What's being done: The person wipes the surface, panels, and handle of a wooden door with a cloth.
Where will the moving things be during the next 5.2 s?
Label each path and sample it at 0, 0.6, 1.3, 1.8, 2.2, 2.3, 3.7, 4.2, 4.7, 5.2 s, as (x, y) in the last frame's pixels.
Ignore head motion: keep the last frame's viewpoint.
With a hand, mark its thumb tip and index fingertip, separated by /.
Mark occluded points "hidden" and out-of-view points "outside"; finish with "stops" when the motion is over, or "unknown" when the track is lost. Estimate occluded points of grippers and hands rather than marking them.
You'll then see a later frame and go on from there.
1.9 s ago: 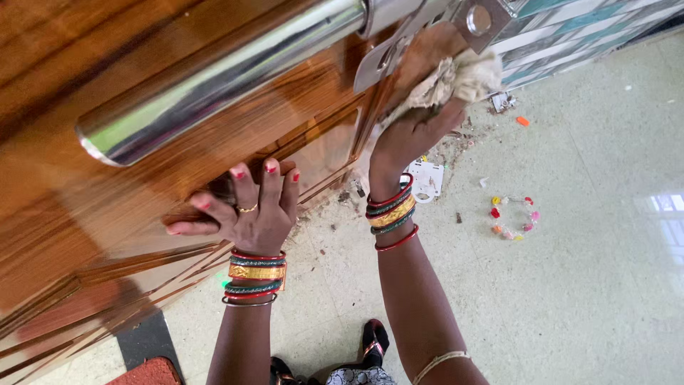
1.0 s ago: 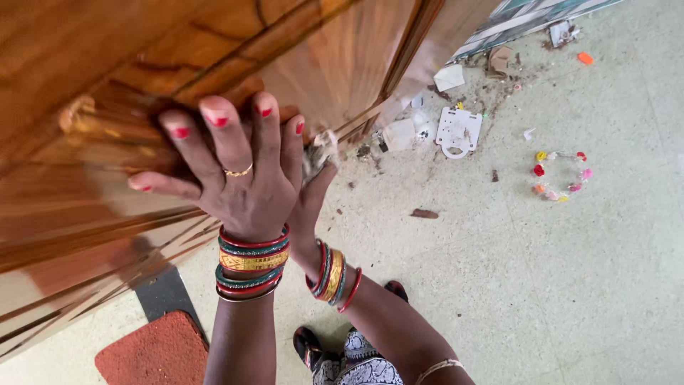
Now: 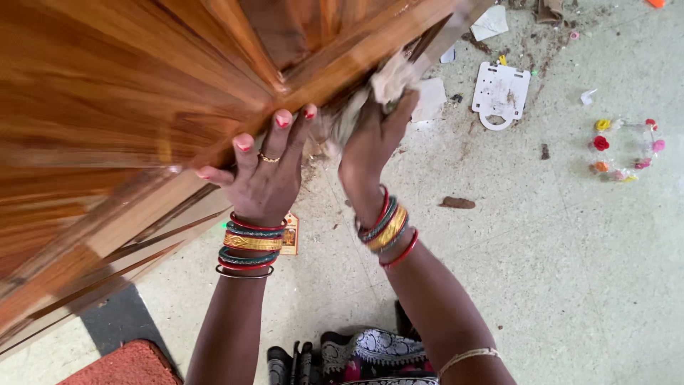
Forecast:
off-white cleaning cloth: (387, 83) (440, 40) (304, 173) (249, 236) (174, 250) (186, 254) (136, 281) (89, 321) outside (187, 247)
left hand: (292, 143)/(303, 116) (304, 139)/(312, 115) (232, 211)/(221, 194) (200, 250)/(158, 251) (173, 285)/(138, 282) (169, 275)/(133, 277) (128, 301)/(115, 305) (72, 343)/(71, 335) outside (188, 261)/(175, 254)
right hand: (369, 114)/(397, 91) (468, 28)/(502, 13) (277, 186)/(273, 172) (231, 226)/(222, 216) (229, 224)/(223, 212) (214, 246)/(205, 235) (150, 294)/(127, 299) (87, 351)/(73, 350) outside (188, 275)/(174, 271)

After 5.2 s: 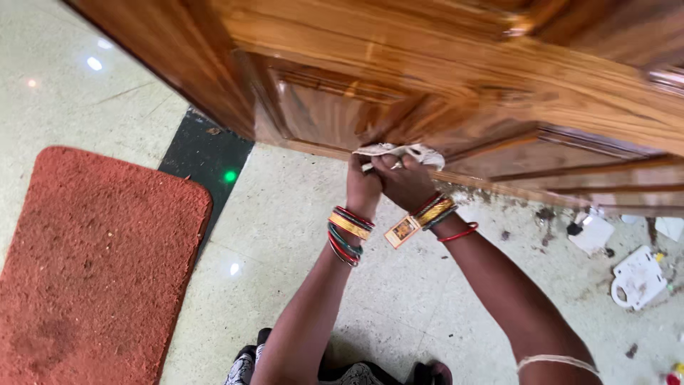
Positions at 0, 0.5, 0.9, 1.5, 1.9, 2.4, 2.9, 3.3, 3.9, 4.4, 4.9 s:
off-white cleaning cloth: (401, 154) (442, 86) outside hidden hidden hidden hidden hidden hidden hidden hidden
left hand: (378, 165)/(375, 150) (393, 74)/(417, 25) unknown
right hand: (376, 175)/(372, 161) (408, 139)/(393, 117) outside unknown

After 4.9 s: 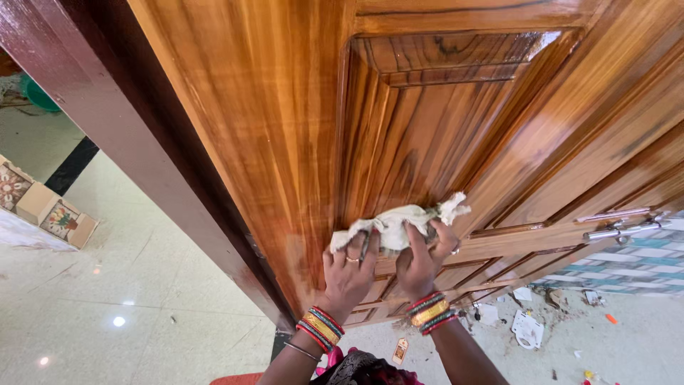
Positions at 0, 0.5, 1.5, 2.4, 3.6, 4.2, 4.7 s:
off-white cleaning cloth: (398, 224) (461, 100) (450, 215) (387, 272) (469, 260) (501, 251) (558, 227)
left hand: (368, 255)/(373, 231) (382, 136)/(384, 110) (414, 248)/(423, 226) (388, 284)/(386, 272) (463, 275)/(467, 269) (493, 265)/(496, 250) (539, 249)/(538, 230)
right hand: (407, 244)/(406, 229) (451, 132)/(467, 116) (450, 225)/(452, 222) (406, 284)/(406, 281) (494, 266)/(492, 260) (518, 265)/(521, 251) (569, 238)/(576, 225)

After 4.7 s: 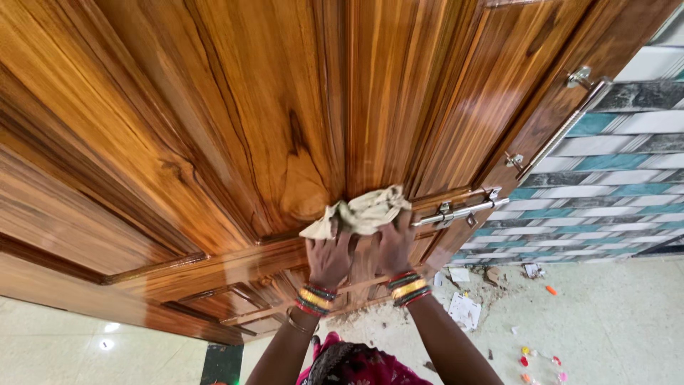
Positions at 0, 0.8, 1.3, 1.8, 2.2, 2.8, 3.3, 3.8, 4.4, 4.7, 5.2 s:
off-white cleaning cloth: (361, 213) (261, 202) (335, 192) (427, 126) (379, 140) (426, 131) (450, 165) (499, 134) (498, 185) (490, 182) (579, 137)
left hand: (345, 238)/(343, 218) (275, 213)/(239, 212) (314, 211)/(308, 196) (388, 168)/(385, 141) (357, 171)/(352, 153) (402, 159)/(406, 147) (441, 174)/(433, 164) (479, 155)/(488, 136) (485, 211)/(487, 194) (469, 208)/(473, 192) (561, 155)/(550, 131)
right hand: (372, 224)/(374, 209) (273, 218)/(274, 215) (330, 201)/(327, 189) (429, 142)/(440, 131) (368, 155)/(378, 146) (410, 152)/(426, 137) (445, 164)/(449, 154) (481, 160)/(490, 139) (504, 189)/(506, 177) (488, 195)/(495, 177) (577, 143)/(589, 131)

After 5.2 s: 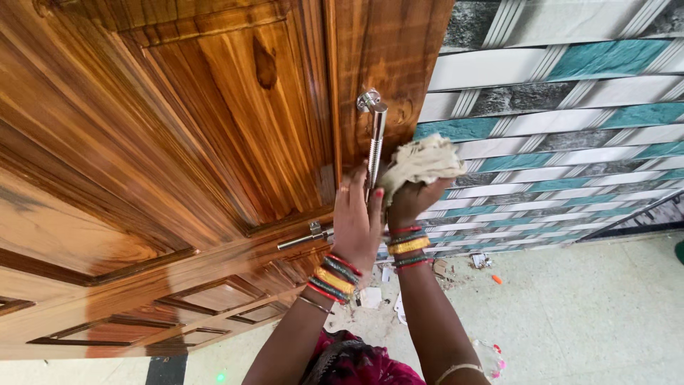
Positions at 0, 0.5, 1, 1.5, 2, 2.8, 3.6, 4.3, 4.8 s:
off-white cleaning cloth: (422, 163) (422, 187) (428, 274) outside outside outside hidden outside hidden
glossy panelled wooden door: (187, 171) (177, 191) (162, 238) outside outside outside outside outside outside
left hand: (377, 192)/(365, 166) (388, 218)/(376, 202) (415, 370)/(396, 342) outside outside unknown
right hand: (418, 169)/(434, 154) (412, 188)/(436, 173) (425, 266)/(420, 250) outside outside outside unknown

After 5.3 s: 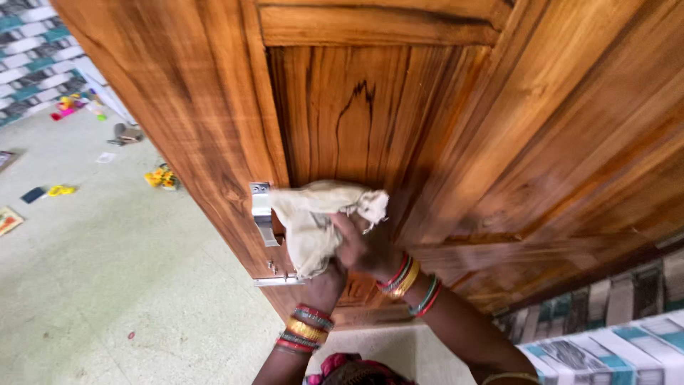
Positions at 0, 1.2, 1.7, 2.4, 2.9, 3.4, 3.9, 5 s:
off-white cleaning cloth: (321, 219) (403, 223) (443, 236) (483, 197) (511, 231) (555, 227) (621, 185) outside
left hand: (334, 239)/(326, 217) (405, 243)/(400, 229) (447, 255)/(441, 251) (482, 221)/(475, 213) (506, 246)/(503, 232) (554, 247)/(560, 233) (596, 213)/(601, 195) outside
right hand: (338, 220)/(335, 203) (413, 228)/(425, 213) (449, 241)/(458, 229) (505, 210)/(511, 195) (522, 244)/(525, 234) (583, 241)/(596, 221) (656, 200)/(668, 189) outside

